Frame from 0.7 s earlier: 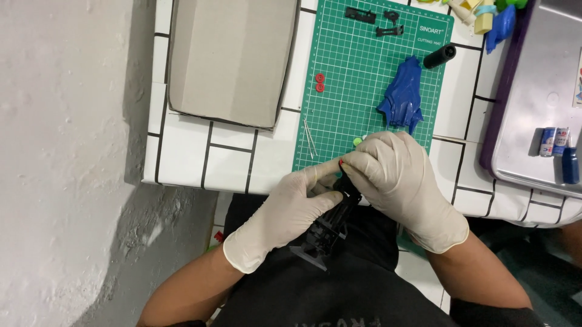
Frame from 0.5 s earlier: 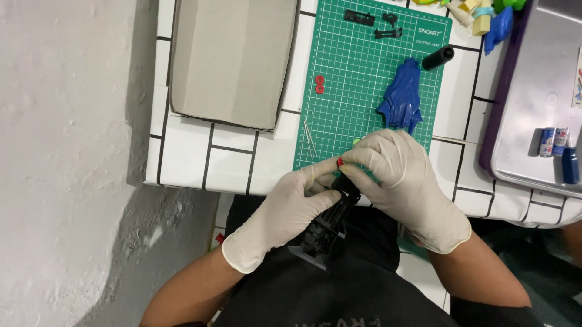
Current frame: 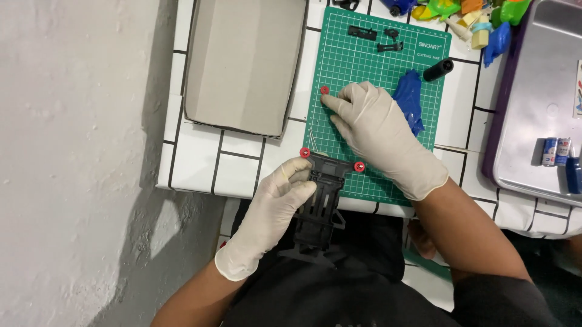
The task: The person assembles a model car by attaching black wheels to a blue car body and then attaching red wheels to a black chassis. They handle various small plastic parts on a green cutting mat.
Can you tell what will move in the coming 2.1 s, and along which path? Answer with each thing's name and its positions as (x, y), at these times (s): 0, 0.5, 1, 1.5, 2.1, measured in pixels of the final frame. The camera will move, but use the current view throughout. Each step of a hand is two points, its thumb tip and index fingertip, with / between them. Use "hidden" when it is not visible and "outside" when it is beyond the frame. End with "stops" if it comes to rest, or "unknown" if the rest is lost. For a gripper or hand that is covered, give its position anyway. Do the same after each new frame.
black model car chassis: (320, 204) (312, 185) (296, 149) (301, 142) (305, 145)
left hand: (314, 188)/(322, 166) (299, 171)/(301, 151) (300, 145)/(281, 119) (303, 137)/(288, 114) (308, 140)/(293, 115)
right hand: (336, 118)/(326, 101) (335, 115)/(327, 107) (343, 119)/(343, 111) (369, 184)/(371, 170) (363, 188)/(363, 172)

